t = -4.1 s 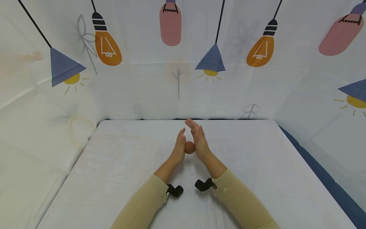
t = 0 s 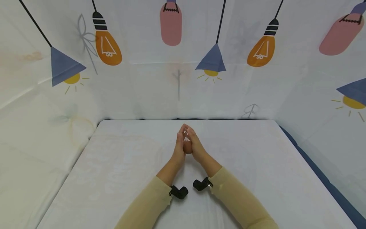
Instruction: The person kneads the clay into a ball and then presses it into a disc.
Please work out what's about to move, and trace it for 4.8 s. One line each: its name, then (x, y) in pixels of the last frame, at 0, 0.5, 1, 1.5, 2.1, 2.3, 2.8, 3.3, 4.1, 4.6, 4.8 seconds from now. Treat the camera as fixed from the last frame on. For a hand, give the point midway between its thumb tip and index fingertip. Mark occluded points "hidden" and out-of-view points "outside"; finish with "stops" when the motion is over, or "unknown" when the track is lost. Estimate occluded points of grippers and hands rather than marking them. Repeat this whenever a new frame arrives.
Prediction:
left hand: (182, 128) (178, 128) (186, 133) (183, 130) (181, 131) (184, 132) (187, 132) (182, 128) (189, 133) (187, 130) (185, 128)
right hand: (186, 127) (183, 131) (190, 124) (187, 127) (189, 129) (193, 125) (196, 123) (188, 129) (199, 121) (193, 126) (191, 127)

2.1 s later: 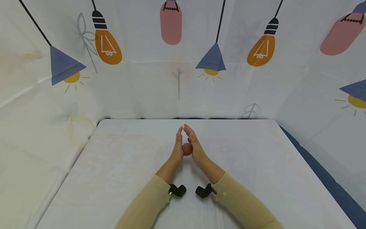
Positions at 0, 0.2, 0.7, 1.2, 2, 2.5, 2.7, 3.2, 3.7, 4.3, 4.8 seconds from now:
brown clay ball: (187, 149) (189, 149) (193, 147) (187, 148) (193, 147) (191, 148) (190, 147) (190, 148) (195, 148) (190, 149) (187, 149)
left hand: (180, 130) (183, 131) (186, 132) (181, 127) (189, 133) (187, 129) (184, 127) (184, 129) (191, 134) (185, 131) (180, 128)
right hand: (188, 129) (192, 125) (195, 123) (188, 128) (199, 120) (193, 125) (190, 127) (192, 127) (198, 122) (191, 127) (186, 131)

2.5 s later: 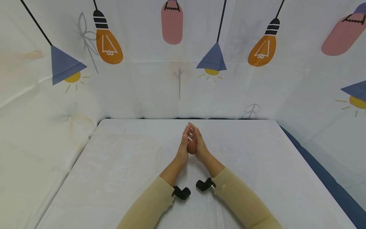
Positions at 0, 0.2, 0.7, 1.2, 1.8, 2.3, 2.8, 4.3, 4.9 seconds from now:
brown clay ball: (192, 148) (191, 147) (191, 148) (196, 148) (191, 149) (188, 149) (198, 141) hidden hidden
left hand: (187, 129) (185, 128) (185, 129) (192, 134) (186, 131) (181, 129) (172, 124) unknown
right hand: (194, 125) (191, 127) (192, 127) (199, 122) (192, 127) (187, 131) (200, 122) (220, 129) (213, 139)

